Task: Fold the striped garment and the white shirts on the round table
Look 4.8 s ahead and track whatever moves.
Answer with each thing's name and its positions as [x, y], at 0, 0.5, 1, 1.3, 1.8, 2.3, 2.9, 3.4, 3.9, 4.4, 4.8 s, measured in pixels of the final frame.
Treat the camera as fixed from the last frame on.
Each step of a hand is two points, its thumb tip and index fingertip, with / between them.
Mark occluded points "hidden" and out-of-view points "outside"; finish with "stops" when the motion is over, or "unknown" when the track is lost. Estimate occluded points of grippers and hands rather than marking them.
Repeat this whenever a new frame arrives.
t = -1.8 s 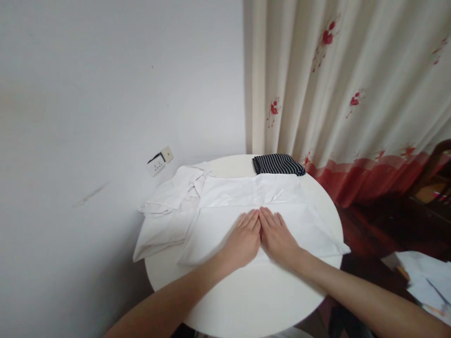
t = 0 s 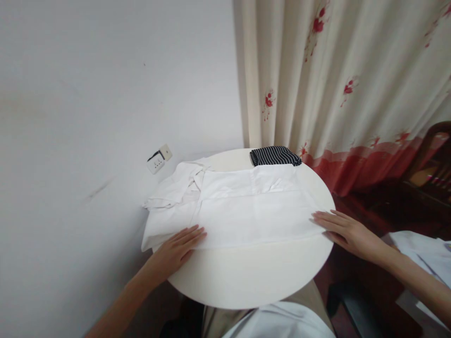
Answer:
white folded garment: [257, 208] [262, 225] [263, 224] [265, 224] [267, 225] [267, 225] [266, 228] [263, 212] [262, 209] [263, 212] [263, 208]
left hand: [189, 247]/[205, 235] [173, 256]/[191, 249] [198, 203]/[196, 203] [209, 202]/[207, 201] [262, 214]/[263, 200] [267, 220]/[267, 204] [217, 224]/[217, 209] [230, 234]/[251, 226] [255, 215]/[261, 207] [261, 212]/[261, 199] [265, 201]/[265, 188]
right hand: [324, 232]/[311, 221] [355, 233]/[345, 231] [330, 194]/[330, 193] [314, 195]/[316, 196] [268, 216]/[264, 202] [271, 214]/[272, 199] [315, 211]/[318, 197] [287, 231]/[273, 219] [273, 212]/[263, 199] [295, 204]/[298, 194] [266, 197]/[263, 186]

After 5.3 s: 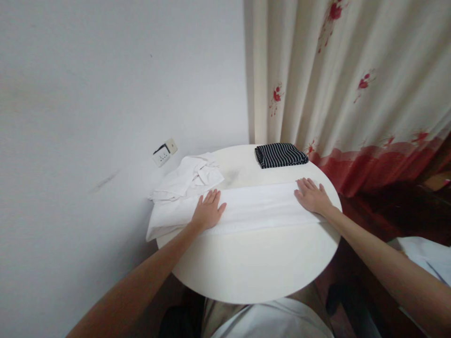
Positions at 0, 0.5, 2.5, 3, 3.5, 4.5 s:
white folded garment: [262, 207] [265, 208] [281, 204] [280, 204] [279, 204] [248, 214]
left hand: [223, 205]/[220, 194] [264, 201]/[264, 191] [275, 206]/[272, 193] [278, 217]/[277, 202] [283, 227]/[278, 206] [238, 200]/[237, 195]
right hand: [299, 192]/[300, 183] [264, 199]/[262, 190] unknown

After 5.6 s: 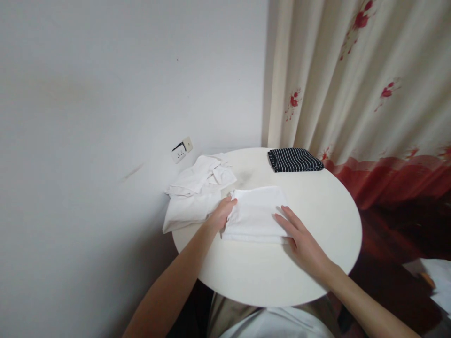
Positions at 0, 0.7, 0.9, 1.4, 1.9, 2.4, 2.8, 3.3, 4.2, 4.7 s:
white folded garment: [256, 214] [254, 214] [256, 214] [261, 216] [261, 217] [259, 217] [259, 215] [258, 215] [269, 212] [263, 214]
right hand: [294, 237]/[274, 216] [295, 238]/[270, 220] [290, 239]/[269, 221] [275, 197]/[272, 186] [272, 193]/[276, 184] [271, 234]/[263, 212] [296, 239]/[272, 216] [319, 238]/[307, 224] [298, 237]/[302, 245] [285, 194]/[285, 195]

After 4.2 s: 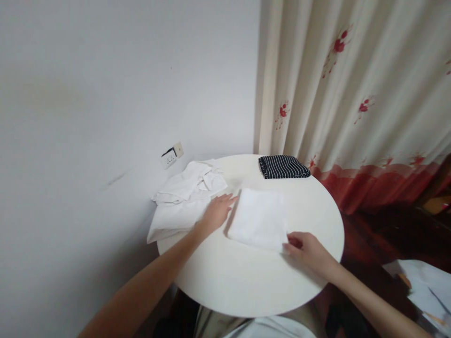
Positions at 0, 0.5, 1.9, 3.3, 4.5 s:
white folded garment: [259, 219] [253, 221] [297, 143] [281, 167] [284, 160]
left hand: [229, 207]/[238, 198] [285, 249]/[288, 231] [279, 161]/[270, 158] [276, 158]/[274, 153] [265, 173]/[266, 171]
right hand: [286, 244]/[290, 251] [274, 200]/[275, 202] [313, 115]/[307, 118] [284, 153]/[284, 150] [274, 165]/[271, 164]

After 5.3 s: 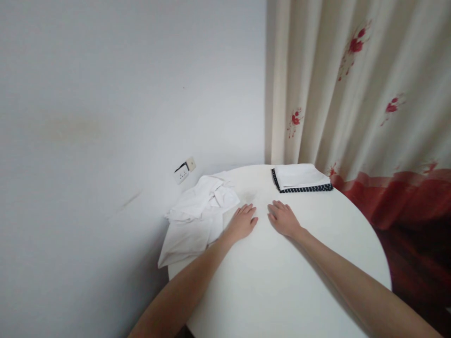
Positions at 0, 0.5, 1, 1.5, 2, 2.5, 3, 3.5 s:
white collared shirt: [204, 198] [203, 197] [203, 197] [201, 199] [204, 194] [246, 183] [255, 209] [275, 194]
left hand: [255, 219]/[256, 210] [236, 205]/[239, 201] [221, 203]/[216, 196] [228, 197]/[229, 184] [185, 180]/[189, 179] [257, 165]/[266, 157] [255, 211]/[261, 204] [228, 202]/[224, 188]
right hand: [270, 214]/[268, 207] [272, 217]/[269, 208] [272, 217]/[269, 209] [272, 217]/[269, 208] [272, 217]/[269, 209] [284, 197]/[282, 188] [272, 218]/[271, 199] [321, 186]/[322, 185]

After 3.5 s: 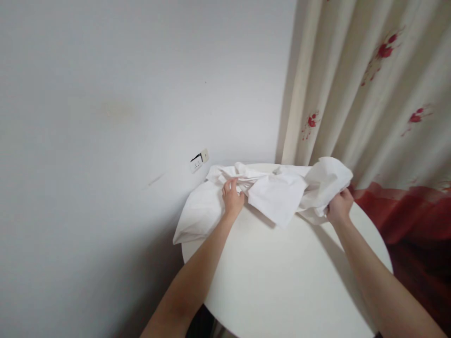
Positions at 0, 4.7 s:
white collared shirt: [285, 191] [271, 215]
left hand: [240, 193]/[237, 180] [258, 201]/[259, 193]
right hand: [332, 187]/[334, 187] [299, 224]/[297, 205]

